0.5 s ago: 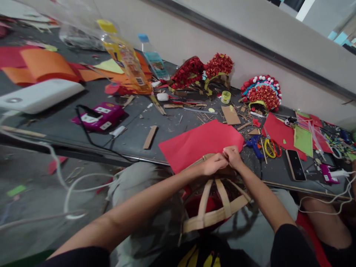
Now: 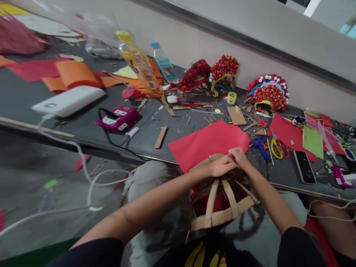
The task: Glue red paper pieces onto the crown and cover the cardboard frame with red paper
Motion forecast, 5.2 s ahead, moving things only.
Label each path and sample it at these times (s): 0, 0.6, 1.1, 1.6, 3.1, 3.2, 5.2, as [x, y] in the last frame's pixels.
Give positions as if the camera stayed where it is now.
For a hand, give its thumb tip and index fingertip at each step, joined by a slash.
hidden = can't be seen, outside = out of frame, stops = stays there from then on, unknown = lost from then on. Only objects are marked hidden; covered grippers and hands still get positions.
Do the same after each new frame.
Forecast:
cardboard crown frame: [220, 193] [220, 190] [217, 189] [163, 55] [208, 157] [209, 157] [249, 130]
large red paper sheet: [209, 144] [209, 143] [208, 142] [216, 94] [253, 131] [253, 130] [199, 154]
left hand: [236, 167]/[228, 171] [181, 187]/[203, 178] [193, 184]/[209, 177] [172, 105]/[167, 103] [216, 132]/[210, 134] [217, 134]/[210, 136] unknown
right hand: [227, 151]/[236, 158] [230, 149]/[239, 157] [249, 137]/[256, 147] [294, 140]/[292, 154] [261, 157]/[250, 153] [259, 155]/[249, 149] [248, 158]/[240, 152]

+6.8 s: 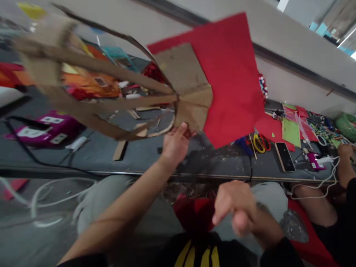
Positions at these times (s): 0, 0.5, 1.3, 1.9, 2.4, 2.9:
cardboard crown frame: [128, 89] [123, 89] [130, 89] [130, 89] [133, 87] [136, 85]
large red paper sheet: [225, 78] [187, 88] [203, 95] [201, 97] [204, 93] [212, 88]
left hand: [188, 121]/[183, 127] [158, 110]/[159, 114] [169, 115]/[165, 125] [171, 116]/[167, 123] [173, 118]/[169, 128] [183, 122]/[179, 127]
right hand: [227, 226]/[210, 231] outside [227, 250]/outside [212, 191]/[194, 185] unknown

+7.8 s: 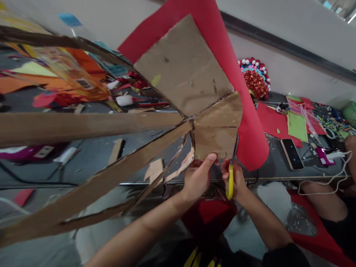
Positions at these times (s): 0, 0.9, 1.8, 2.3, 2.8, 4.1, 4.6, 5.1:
cardboard crown frame: [150, 126] [154, 128] [160, 128] [163, 133] [164, 132] [161, 135] [153, 118] [154, 111]
large red paper sheet: [228, 70] [231, 74] [236, 80] [239, 86] [240, 87] [251, 103] [264, 108] [269, 109]
yellow-handled scissors: [231, 172] [232, 170] [234, 167] [235, 169] [235, 170] [243, 164] [249, 159] hidden
left hand: [212, 152]/[212, 160] [216, 152]/[214, 161] [220, 154]/[217, 166] [219, 157]/[218, 166] [222, 156]/[219, 167] [225, 157]/[219, 171] [219, 156]/[214, 168] [216, 156]/[211, 166]
right hand: [223, 172]/[220, 170] [223, 168]/[221, 166] [225, 169]/[223, 164] [225, 167]/[221, 166] [226, 168]/[223, 164] [234, 163]/[227, 155] [238, 161]/[238, 156] unknown

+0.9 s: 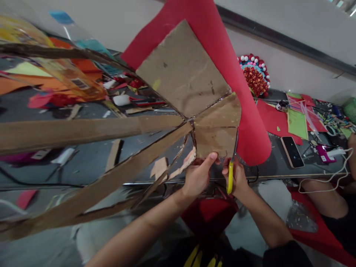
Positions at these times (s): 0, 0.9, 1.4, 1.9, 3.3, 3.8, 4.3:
cardboard crown frame: [150, 128] [156, 127] [160, 132] [161, 132] [158, 134] [150, 117] [151, 110]
large red paper sheet: [228, 70] [233, 76] [237, 83] [238, 84] [250, 100] [263, 106] [268, 106]
yellow-handled scissors: [231, 169] [233, 165] [235, 168] [235, 169] [243, 162] [248, 158] hidden
left hand: [215, 151]/[213, 160] [219, 153]/[216, 165] [218, 156]/[218, 164] [220, 155]/[218, 165] [224, 156]/[218, 170] [218, 155]/[213, 167] [215, 155]/[210, 165]
right hand: [222, 167]/[221, 164] [224, 168]/[222, 163] [225, 166]/[220, 165] [226, 166]/[222, 163] [233, 161]/[226, 153] [237, 160]/[237, 154] unknown

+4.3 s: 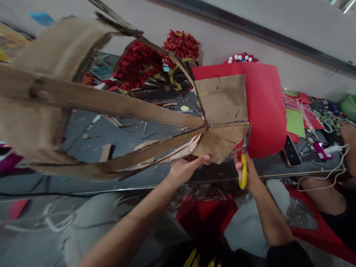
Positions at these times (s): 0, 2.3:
cardboard crown frame: [139, 111] [149, 131]
large red paper sheet: [261, 104] [278, 113]
left hand: [209, 155]/[205, 165] [208, 156]/[205, 153]

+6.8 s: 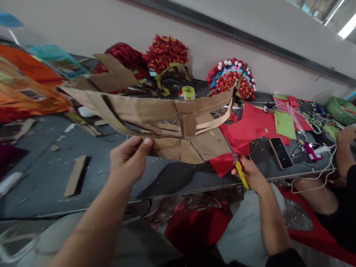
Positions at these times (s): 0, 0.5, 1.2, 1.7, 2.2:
cardboard crown frame: [167, 121] [170, 125] [176, 127] [173, 131] hidden
large red paper sheet: [234, 146] [235, 144] [231, 154] [232, 154] hidden
left hand: [153, 141]/[146, 152] [154, 143]/[154, 147] [158, 145]/[159, 148] [160, 144]/[151, 159] unknown

